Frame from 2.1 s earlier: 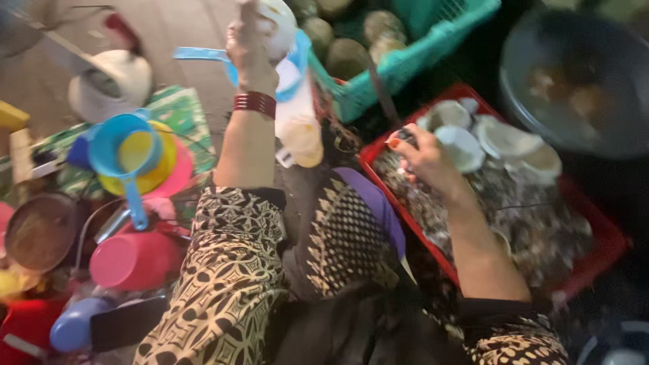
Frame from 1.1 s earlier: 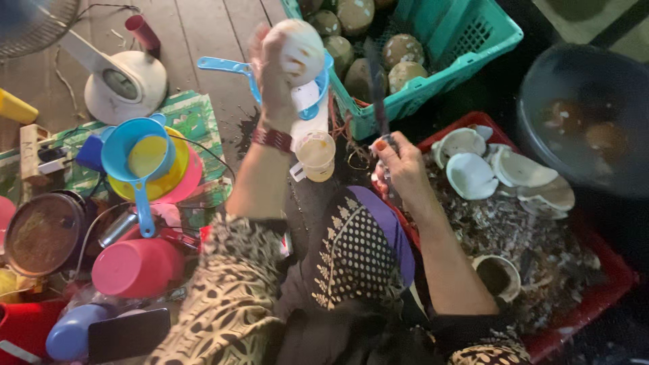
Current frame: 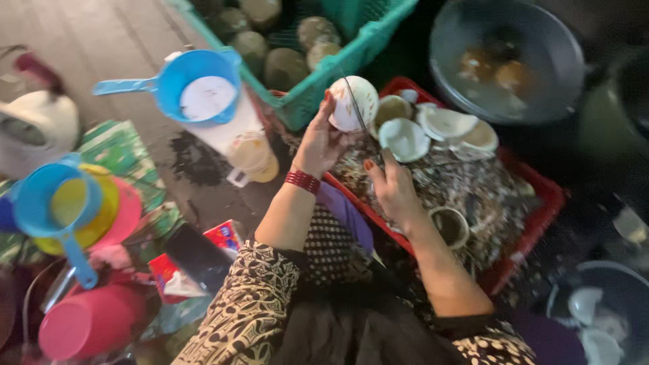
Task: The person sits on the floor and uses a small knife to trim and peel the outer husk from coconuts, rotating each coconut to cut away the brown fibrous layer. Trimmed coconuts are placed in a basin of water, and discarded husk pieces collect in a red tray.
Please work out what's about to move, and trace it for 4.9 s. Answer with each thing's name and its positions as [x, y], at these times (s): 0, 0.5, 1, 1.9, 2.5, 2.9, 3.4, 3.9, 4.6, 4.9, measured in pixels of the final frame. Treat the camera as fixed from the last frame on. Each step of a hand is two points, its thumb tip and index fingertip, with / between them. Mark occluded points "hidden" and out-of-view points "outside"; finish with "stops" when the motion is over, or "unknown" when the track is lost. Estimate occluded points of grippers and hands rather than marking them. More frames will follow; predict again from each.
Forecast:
white peeled coconut: [352, 103] [461, 166] [511, 178] [495, 190] [560, 250] [562, 249] [550, 210] [605, 54] [576, 22] [567, 11]
long dark-bladed knife: [361, 120] [440, 159] [471, 175] hidden hidden hidden hidden [525, 84] stops
left hand: [327, 96]/[350, 91] [428, 162]/[417, 127] [448, 157]/[473, 157] [453, 188]/[452, 158] [492, 230]/[499, 198] [474, 200]/[486, 200] [491, 216]/[507, 187] [502, 68]/[511, 37] [502, 24]/[499, 22] [497, 29]/[504, 7]
right hand: [368, 157]/[378, 145] [435, 197]/[441, 193] [467, 213]/[474, 204] [496, 224]/[509, 220] [518, 252]/[536, 209] [551, 243]/[542, 203] [500, 213]/[511, 186] [564, 76]/[583, 64] [526, 51]/[529, 45] [544, 41]/[560, 20]

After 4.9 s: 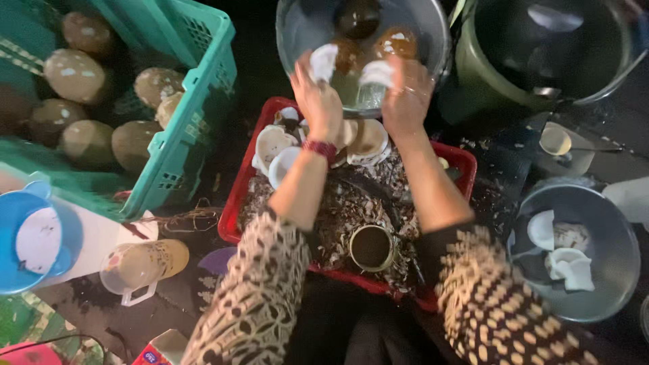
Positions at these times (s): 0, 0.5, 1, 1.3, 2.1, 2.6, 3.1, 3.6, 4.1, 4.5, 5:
white peeled coconut: [378, 74] [493, 216] [556, 290] stops
mottled orange-brown coconut: [346, 55] [346, 55] [346, 55] [346, 117] [370, 110] [351, 120] [343, 131] stops
orange coconut with white flecks: [396, 45] [396, 45] [396, 45] [396, 45] [396, 45] [396, 45] [417, 68] [374, 77] [352, 174] [331, 151] [345, 124]
left hand: [321, 84]/[312, 54] [470, 231]/[468, 195] [324, 179]/[317, 165] [330, 190]/[326, 174] [327, 185]/[325, 173] [328, 188]/[326, 174] [327, 189]/[324, 175] [331, 179]/[327, 162] [350, 212]/[327, 166] [317, 177]/[309, 153] [360, 143]/[321, 107]
right hand: [387, 81]/[392, 49] [502, 207]/[485, 192] [524, 194]/[542, 184] [369, 117]/[362, 92] [412, 75]/[397, 65] [357, 116]/[367, 87] [392, 66]/[410, 50] [399, 86]/[369, 83] [358, 197]/[352, 160] [405, 216]/[397, 204] [402, 236]/[405, 214]

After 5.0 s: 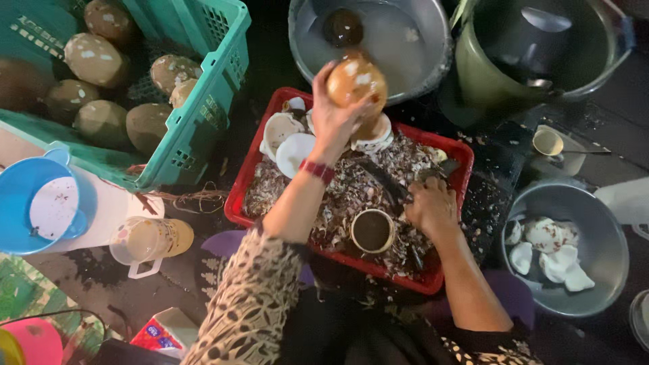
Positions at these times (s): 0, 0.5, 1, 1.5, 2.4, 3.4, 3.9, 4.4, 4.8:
long dark-bladed knife: [383, 179] [383, 179] [383, 179] [383, 179] [383, 179] hidden hidden [379, 180] [340, 163]
orange coconut with white flecks: [356, 86] [407, 76] hidden hidden hidden hidden hidden hidden hidden
dark brown coconut: [343, 28] [343, 28] [382, 37] [374, 52] [361, 241] [351, 231] stops
small dark peeler: [416, 257] [416, 257] [416, 257] [416, 257] [416, 257] [416, 257] [416, 257] [416, 257] [389, 229]
left hand: [372, 99]/[335, 61] [355, 136]/[340, 106] [324, 134]/[317, 117] [319, 142]/[309, 125] [375, 250]/[382, 202] [352, 235]/[349, 181] [353, 235]/[347, 181] [348, 240]/[349, 181] [358, 240]/[341, 182]
right hand: [407, 206]/[410, 185] [397, 103]/[388, 101] [383, 63]/[384, 30] [417, 37]/[399, 35] [401, 198]/[400, 178] [497, 202]/[500, 194] unknown

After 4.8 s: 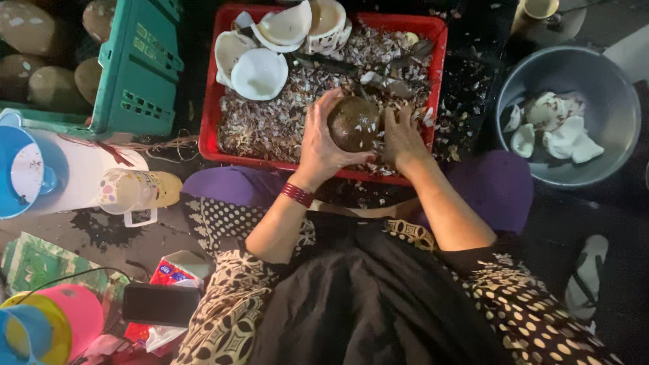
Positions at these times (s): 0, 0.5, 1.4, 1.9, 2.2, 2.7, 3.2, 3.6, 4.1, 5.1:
long dark-bladed knife: [330, 65] [330, 65] [330, 65] [330, 65] [330, 65] [330, 65] [330, 65] [337, 62] [379, 31] [379, 31]
dark brown coconut: [354, 124] [350, 116] [347, 124] [345, 126] [351, 125] [347, 137] [358, 125] [360, 125] [353, 125] [348, 124]
small dark peeler: [379, 120] [364, 90] [361, 92] [321, 117] [358, 96] [339, 122] hidden hidden hidden [341, 115]
short worn gray knife: [388, 83] hidden hidden hidden hidden hidden [375, 71] [396, 71] [403, 67] [404, 85]
left hand: [370, 155]/[336, 93] [373, 146]/[335, 88] [359, 152]/[338, 99] [363, 147]/[349, 95] [364, 153]/[345, 96] [356, 146]/[341, 97] [364, 154]/[352, 97] [366, 156]/[354, 97] [369, 157]/[344, 93] [358, 149]/[342, 97]
right hand: [397, 145]/[391, 110] [379, 96]/[378, 83] [361, 108]/[353, 105] [362, 115]/[361, 100] [367, 109]/[364, 101] [360, 122]/[363, 105] [393, 95]/[391, 74] [403, 98]/[409, 73] [395, 91]/[393, 85] [355, 107]/[352, 99]

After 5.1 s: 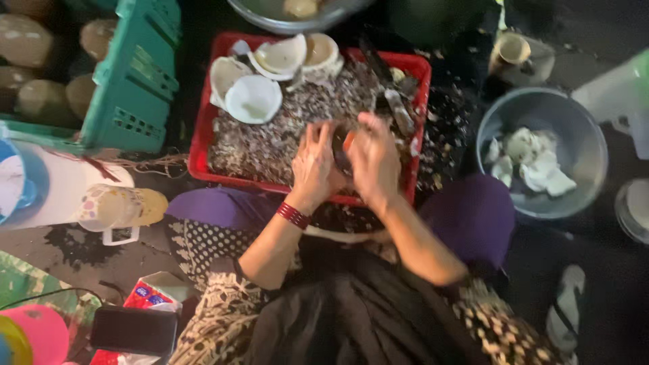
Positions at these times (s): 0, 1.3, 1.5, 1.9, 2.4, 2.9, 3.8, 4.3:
small dark peeler: [341, 142] [335, 139] [356, 127] [358, 131] [351, 121] [342, 128] [336, 138] [332, 144]
right hand: [350, 134]/[348, 126] [353, 137]/[360, 123] [353, 128]/[346, 129] [357, 147]/[346, 139] [348, 126]/[343, 124] [347, 137]/[347, 129] [356, 133]/[351, 125] [348, 144]/[346, 132]

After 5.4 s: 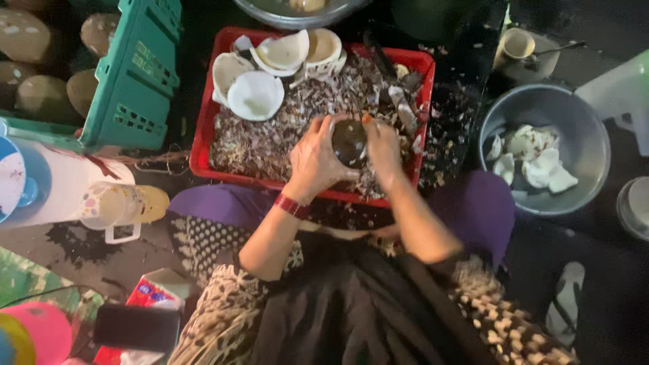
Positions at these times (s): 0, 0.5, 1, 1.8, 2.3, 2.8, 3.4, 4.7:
small dark peeler: [358, 118] [345, 135] [349, 128] [355, 115] [359, 113] [319, 136] [352, 117] [334, 127]
right hand: [361, 122]/[364, 141] [357, 138]/[357, 126] [365, 129]/[363, 124] [355, 123]/[354, 130] [367, 126]/[363, 127] [352, 134]/[355, 133] [359, 126]/[356, 123] [350, 134]/[349, 126]

